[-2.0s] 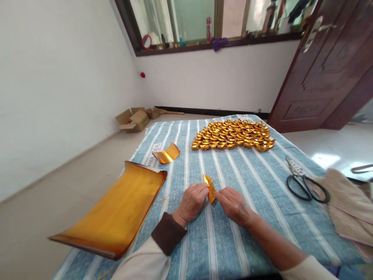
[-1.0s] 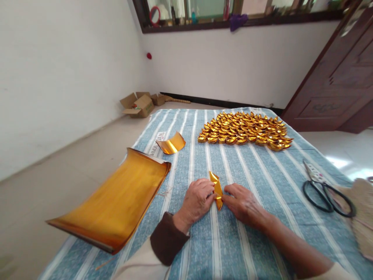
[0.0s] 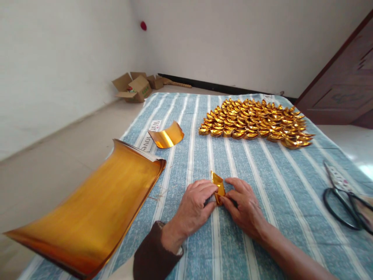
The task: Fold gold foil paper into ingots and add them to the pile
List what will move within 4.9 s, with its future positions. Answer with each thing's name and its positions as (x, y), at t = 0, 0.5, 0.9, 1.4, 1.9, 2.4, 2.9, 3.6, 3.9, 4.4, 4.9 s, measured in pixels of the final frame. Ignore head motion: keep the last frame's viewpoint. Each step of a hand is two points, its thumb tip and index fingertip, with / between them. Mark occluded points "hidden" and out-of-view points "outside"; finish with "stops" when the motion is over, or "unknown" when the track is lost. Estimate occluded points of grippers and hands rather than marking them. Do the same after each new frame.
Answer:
left hand: (217, 202)/(222, 190) (217, 198)/(222, 187) (218, 195)/(221, 188) (218, 202)/(221, 189) (216, 198)/(220, 189) (221, 200)/(219, 191) (217, 201)/(220, 189) (216, 195)/(220, 189) stops

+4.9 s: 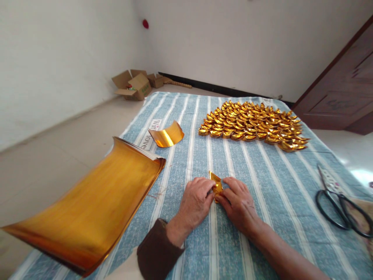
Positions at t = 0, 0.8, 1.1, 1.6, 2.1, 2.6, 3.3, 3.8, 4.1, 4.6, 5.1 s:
small folded gold foil paper: (216, 186) (216, 186) (216, 186) (216, 187) (217, 187) (215, 186) (213, 186) (214, 189) (212, 181) (211, 175) (211, 175)
left hand: (214, 193)/(217, 188) (214, 193)/(217, 188) (214, 192)/(217, 187) (215, 193)/(217, 187) (214, 192)/(216, 186) (212, 192)/(216, 188) (212, 193)/(215, 189) (209, 185)/(213, 185) (206, 174)/(207, 174) (207, 172)/(207, 175) (210, 173)/(208, 176)
right hand: (218, 194)/(218, 196) (217, 195)/(221, 199) (214, 196)/(220, 197) (219, 196)/(221, 197) (223, 196)/(221, 198) (219, 197)/(221, 197) (214, 200)/(217, 192) (213, 198)/(215, 192) (216, 194)/(217, 196) (215, 186)/(215, 191) (214, 187)/(209, 192)

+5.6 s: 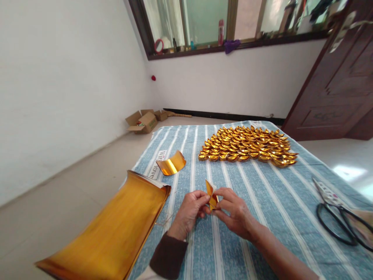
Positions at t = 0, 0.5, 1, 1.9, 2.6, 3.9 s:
right hand: (214, 210)/(215, 214) (217, 199)/(219, 208) (215, 200)/(218, 209) (215, 202)/(217, 202) (215, 203)/(219, 205) (219, 204)/(216, 192)

